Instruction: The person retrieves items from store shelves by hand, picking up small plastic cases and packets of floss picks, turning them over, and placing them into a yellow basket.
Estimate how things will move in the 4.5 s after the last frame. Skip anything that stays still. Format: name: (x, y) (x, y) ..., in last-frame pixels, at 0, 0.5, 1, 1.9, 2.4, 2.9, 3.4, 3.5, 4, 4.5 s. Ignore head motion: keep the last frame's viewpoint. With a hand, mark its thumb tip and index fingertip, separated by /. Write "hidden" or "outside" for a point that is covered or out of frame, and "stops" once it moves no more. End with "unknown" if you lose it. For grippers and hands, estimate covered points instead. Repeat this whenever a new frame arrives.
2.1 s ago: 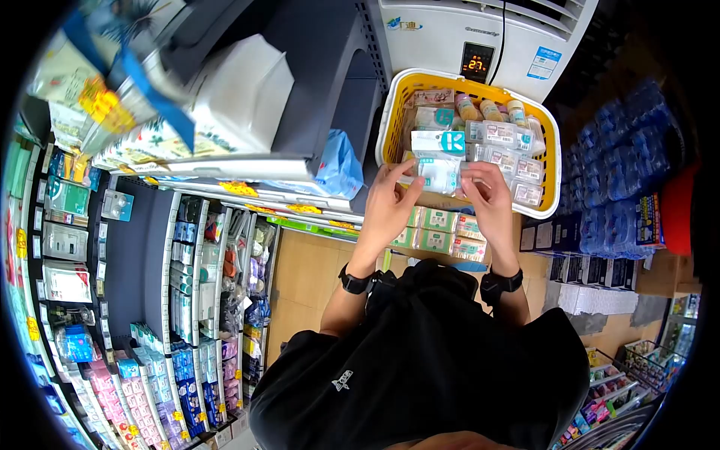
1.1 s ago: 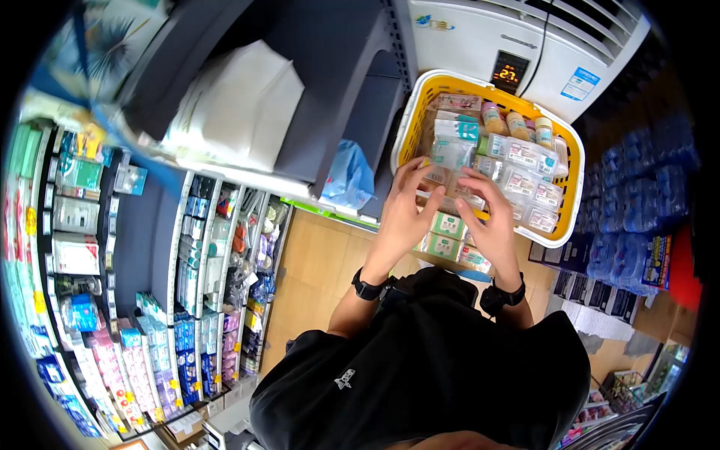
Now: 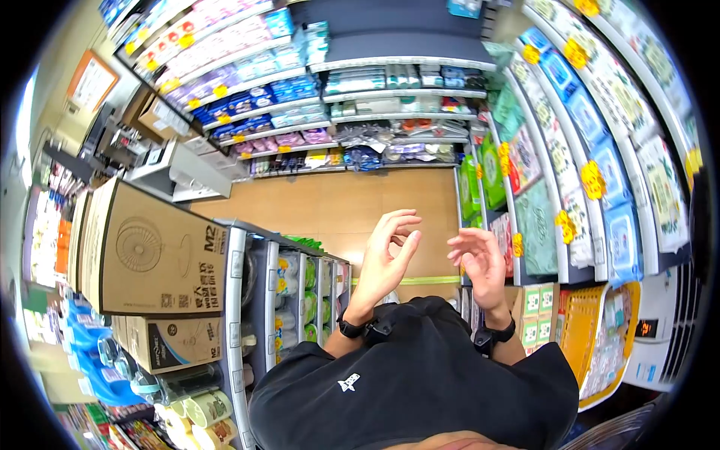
white and teal floss pick packet: hidden hidden (316, 52) (316, 52) (316, 52) (316, 52) (315, 52) (316, 51) (318, 35) (327, 29)
left hand: (417, 236)/(419, 221) (373, 201)/(373, 189) (362, 109)/(359, 101) (324, 56)/(320, 57) (315, 47)/(308, 48) (319, 52)/(308, 50) (318, 53)/(306, 51) (318, 52)/(307, 50) (313, 39)/(306, 36) (319, 36)/(318, 35)
right hand: (464, 256)/(463, 231) (418, 205)/(413, 186) (399, 104)/(392, 93) (355, 47)/(351, 45) (331, 40)/(330, 38) (325, 47)/(330, 46) (322, 51)/(329, 52) (323, 50)/(329, 51) (330, 35)/(333, 32) (341, 25)/(342, 22)

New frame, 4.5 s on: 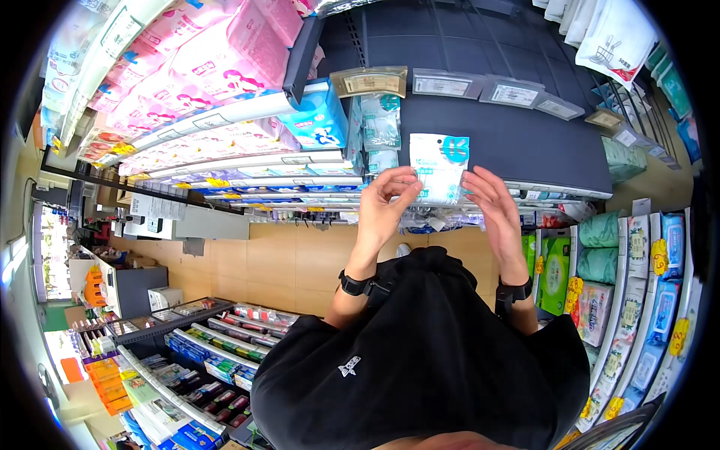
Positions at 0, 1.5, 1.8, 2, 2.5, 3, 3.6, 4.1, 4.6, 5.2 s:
white and teal floss pick packet: (438, 169) (519, 293) (515, 309) (512, 314) (519, 308) (523, 310) stops
left hand: (420, 189)/(412, 171) (501, 314)/(503, 302) (515, 330)/(508, 290) (514, 336)/(507, 294) (506, 323)/(498, 292) (505, 328)/(506, 307) (506, 327)/(508, 312) (504, 326)/(508, 312) (504, 327)/(507, 314) (507, 333)/(509, 317)
right hand: (483, 200)/(477, 168) (546, 316)/(545, 289) (522, 335)/(526, 303) (515, 344)/(518, 309) (531, 330)/(534, 311) (537, 327)/(536, 312) (540, 322)/(537, 312) (541, 320)/(536, 312) (539, 321)/(535, 311) (535, 327)/(546, 310)

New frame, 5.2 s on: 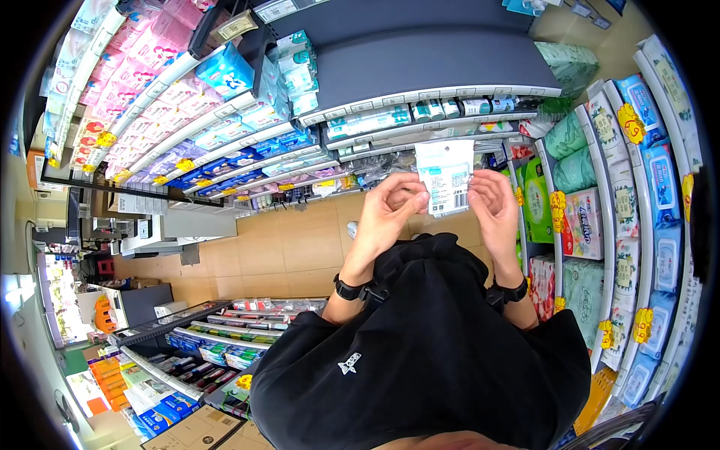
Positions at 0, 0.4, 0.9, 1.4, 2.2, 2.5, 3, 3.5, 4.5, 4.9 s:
white and teal floss pick packet: (446, 178) (437, 185) (437, 191) (437, 195) (446, 239) (469, 286) (496, 361) (534, 387) (585, 427) (603, 420)
left hand: (424, 198)/(422, 181) (444, 209)/(432, 177) (450, 219)/(430, 187) (421, 210)/(416, 203) (430, 256)/(422, 259) (453, 304)/(443, 307) (480, 381)/(474, 380) (522, 401)/(515, 399) (585, 429)/(582, 427) (597, 424)/(602, 417)
right hand: (469, 195)/(476, 172) (450, 217)/(454, 183) (451, 232)/(447, 199) (467, 212)/(462, 197) (476, 258)/(476, 245) (493, 308)/(495, 293) (510, 378)/(515, 367) (535, 404)/(543, 395) (572, 441)/(579, 437) (587, 435)/(596, 432)

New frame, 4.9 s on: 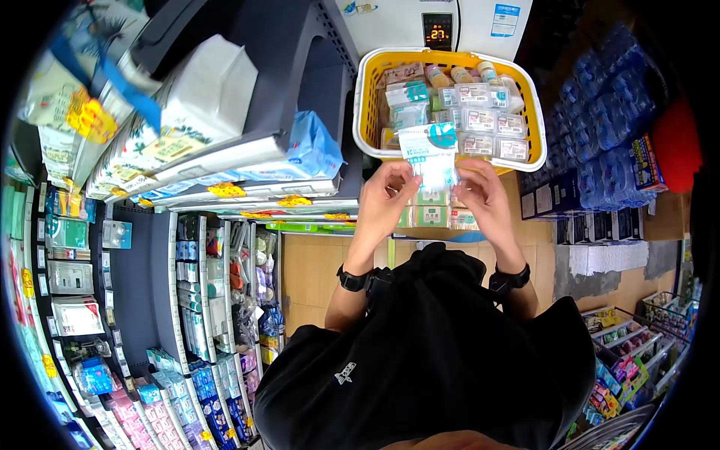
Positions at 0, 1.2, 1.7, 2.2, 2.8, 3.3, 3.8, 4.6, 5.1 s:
white and teal floss pick packet: (430, 157) (408, 95) (402, 96) (402, 96) hidden hidden hidden hidden hidden
left hand: (420, 182)/(411, 172) (398, 90)/(389, 90) (407, 128)/(400, 118) (305, 257)/(310, 242) (242, 396)/(239, 384) (229, 417)/(226, 410) (206, 404)/(204, 399) (175, 382)/(175, 380) (164, 379)/(164, 378)
right hand: (456, 192)/(461, 164) (410, 96)/(420, 83) (427, 158)/(413, 127) (360, 262)/(327, 212) (259, 401)/(229, 381) (236, 420)/(216, 405) (202, 401)/(192, 392) (163, 364)/(159, 361) (155, 364)/(152, 362)

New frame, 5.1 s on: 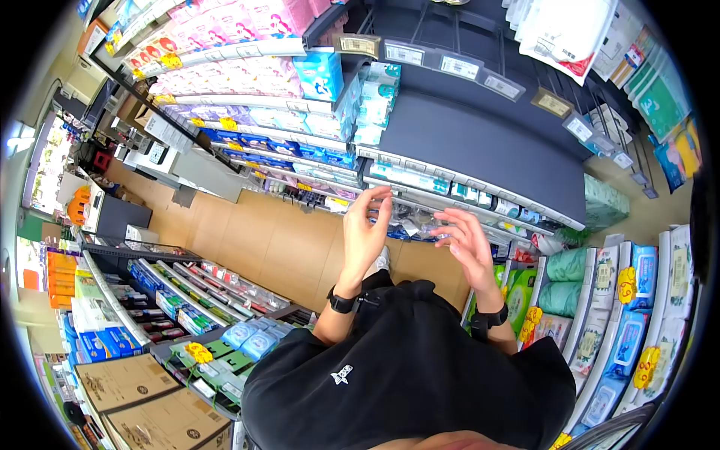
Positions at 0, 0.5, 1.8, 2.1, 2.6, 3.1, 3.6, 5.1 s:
white and teal floss pick packet: (374, 114) (374, 114) (375, 116) (384, 118) (412, 134) (441, 169) (464, 232) (475, 290)
left hand: (390, 202)/(389, 190) (373, 144)/(368, 133) (370, 136)/(363, 125) (374, 135)/(365, 124) (392, 137)/(391, 134) (419, 169)/(418, 165) (439, 235)/(441, 229) (460, 291)/(463, 280)
right hand: (452, 245)/(449, 209) (401, 148)/(400, 132) (393, 126)/(392, 113) (402, 132)/(401, 118) (437, 158)/(434, 140) (463, 194)/(466, 175) (483, 265)/(488, 246) (493, 309)/(486, 294)

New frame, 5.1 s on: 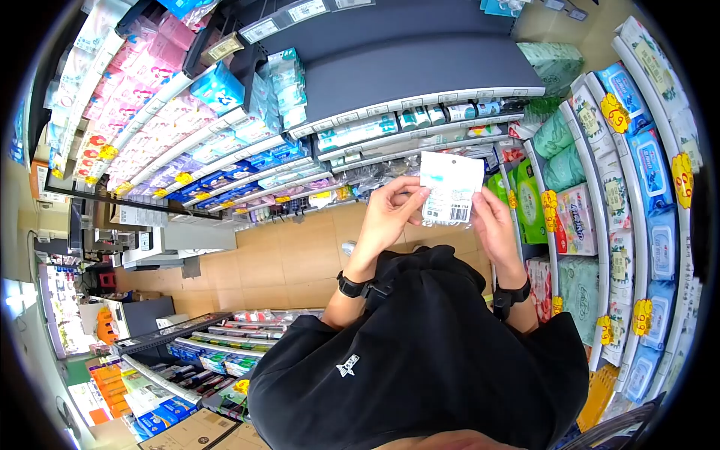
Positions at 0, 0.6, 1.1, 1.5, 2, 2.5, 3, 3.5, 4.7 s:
white and teal floss pick packet: (450, 189) (449, 189) (448, 189) (442, 188) (442, 187) (445, 188) (439, 208) (440, 205) (448, 209)
left hand: (426, 193)/(426, 183) (421, 196)/(422, 189) (419, 195)/(422, 188) (415, 194)/(415, 186) (413, 193)/(415, 186) (419, 197)/(420, 188) (437, 215)/(433, 194) (436, 215)/(423, 189) (428, 212)/(424, 210)

